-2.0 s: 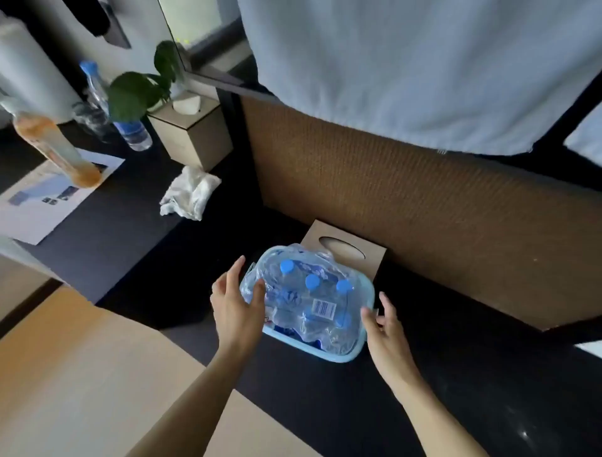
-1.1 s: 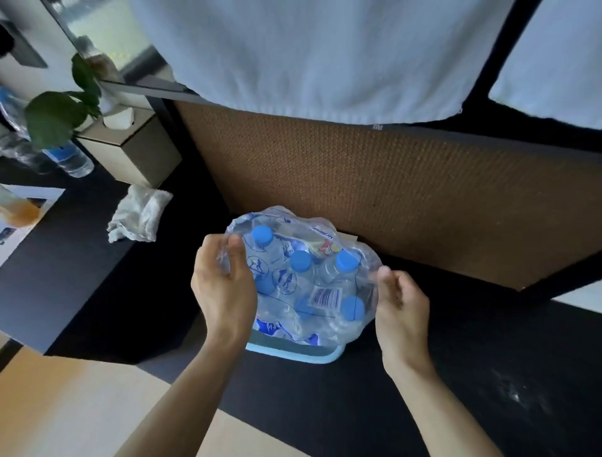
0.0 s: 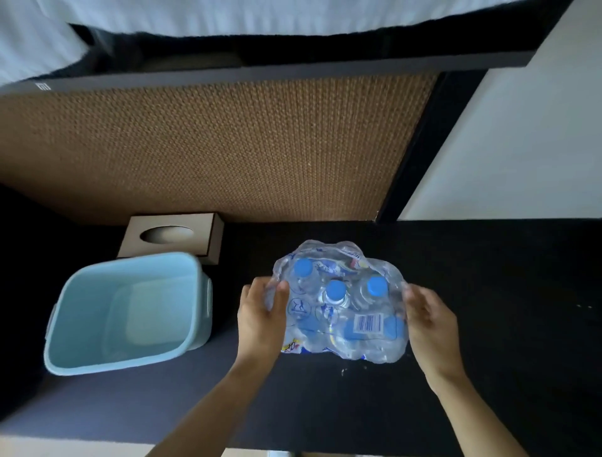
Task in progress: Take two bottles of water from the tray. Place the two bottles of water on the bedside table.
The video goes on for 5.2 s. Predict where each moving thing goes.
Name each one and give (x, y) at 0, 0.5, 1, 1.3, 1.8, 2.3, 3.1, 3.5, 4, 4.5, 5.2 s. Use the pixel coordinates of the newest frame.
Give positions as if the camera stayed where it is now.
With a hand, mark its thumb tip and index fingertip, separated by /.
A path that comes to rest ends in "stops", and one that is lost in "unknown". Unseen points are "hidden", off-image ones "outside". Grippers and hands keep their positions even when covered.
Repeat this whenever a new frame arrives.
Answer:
blue-capped water bottle: (303, 282) (297, 294) (302, 289) (303, 296) hidden hidden hidden hidden hidden hidden hidden
left hand: (283, 283)/(282, 288) (274, 289)/(261, 275) (307, 296)/(299, 265) (316, 293)/(304, 265) unknown
right hand: (407, 289)/(398, 289) (402, 288)/(412, 270) (332, 300)/(340, 287) (328, 285)/(347, 280) unknown

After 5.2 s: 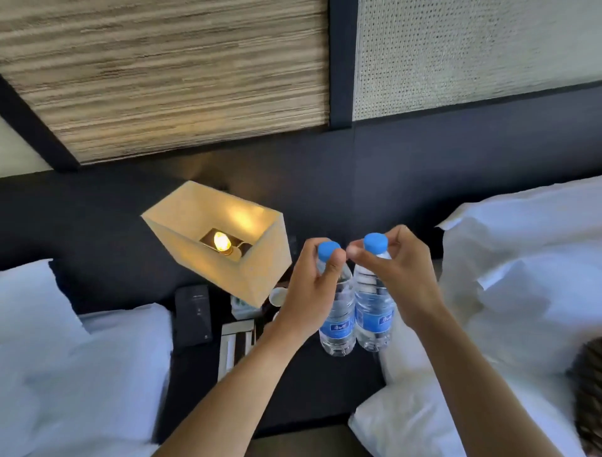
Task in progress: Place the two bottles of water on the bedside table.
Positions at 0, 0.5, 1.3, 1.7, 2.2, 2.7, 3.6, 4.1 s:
blue-capped water bottle: (336, 303) (322, 290) (313, 278) (312, 280) (310, 283) (309, 279) (310, 282) (311, 295)
blue-capped water bottle: (374, 296) (339, 285) (326, 274) (327, 279) (323, 280) (323, 281) (323, 284) (324, 292)
left hand: (340, 247)/(339, 250) (325, 270)/(321, 269) (312, 263)/(310, 259) (319, 272)/(312, 263) (314, 274)/(308, 264) (314, 276)/(305, 259) (310, 276)/(307, 258) (312, 278)/(312, 266)
right hand: (345, 248)/(376, 247) (326, 266)/(342, 266) (313, 262)/(327, 259) (326, 269)/(326, 262) (315, 269)/(328, 262) (316, 271)/(327, 265) (324, 272)/(324, 263) (324, 271)/(325, 262)

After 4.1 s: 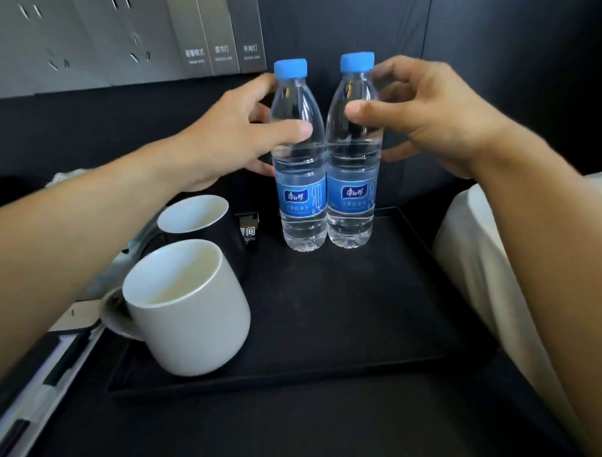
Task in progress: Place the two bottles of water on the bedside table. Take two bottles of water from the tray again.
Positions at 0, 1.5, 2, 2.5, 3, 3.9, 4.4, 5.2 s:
left hand: (308, 131)/(310, 101) (308, 132)/(293, 80) outside unknown
right hand: (349, 110)/(351, 94) (340, 99)/(359, 76) outside unknown

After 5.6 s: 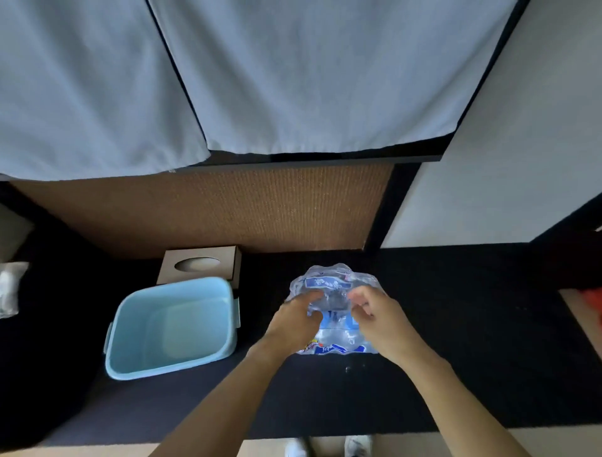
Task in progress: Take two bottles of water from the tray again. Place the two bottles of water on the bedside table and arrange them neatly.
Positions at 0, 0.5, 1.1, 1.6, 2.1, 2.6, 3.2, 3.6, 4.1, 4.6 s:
blue-capped water bottle: hidden (323, 323) (323, 331) (343, 278) outside hidden hidden hidden hidden hidden
blue-capped water bottle: hidden (348, 323) (347, 324) (375, 284) outside hidden hidden hidden hidden hidden
left hand: (315, 312)/(327, 293) (319, 316)/(328, 312) (329, 328)/(322, 313) (371, 270)/(361, 256) outside unknown
right hand: (355, 307)/(346, 298) (347, 303)/(348, 305) (338, 321)/(345, 313) (370, 277)/(381, 265) outside unknown

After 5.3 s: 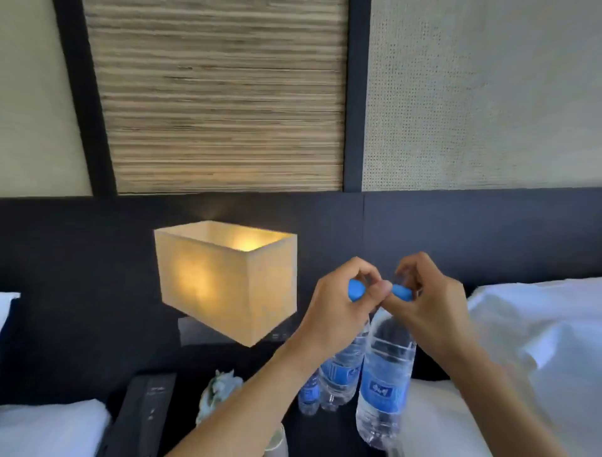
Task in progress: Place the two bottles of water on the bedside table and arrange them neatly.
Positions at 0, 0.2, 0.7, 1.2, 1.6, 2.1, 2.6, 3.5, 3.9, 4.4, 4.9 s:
blue-capped water bottle: (345, 353) (331, 403) (310, 397) (313, 402) (313, 402) (312, 402) (311, 402) (307, 402) stops
blue-capped water bottle: (387, 372) (362, 412) (332, 399) (335, 401) (335, 401) (334, 400) (333, 399) (328, 400) stops
left hand: (385, 280)/(379, 285) (358, 345)/(352, 352) (326, 353)/(322, 359) (327, 371)/(314, 362) (322, 382)/(316, 359) (320, 385)/(314, 357) (319, 383)/(312, 359) (317, 378)/(303, 364) (315, 378)/(303, 366) (315, 378)/(305, 360) (314, 377)/(302, 356)
right hand: (374, 295)/(397, 285) (352, 354)/(368, 346) (324, 364)/(332, 361) (325, 376)/(334, 361) (327, 379)/(334, 359) (330, 377)/(332, 359) (334, 379)/(330, 359) (323, 377)/(330, 360) (324, 375)/(333, 361) (320, 375)/(333, 360) (322, 381)/(332, 356)

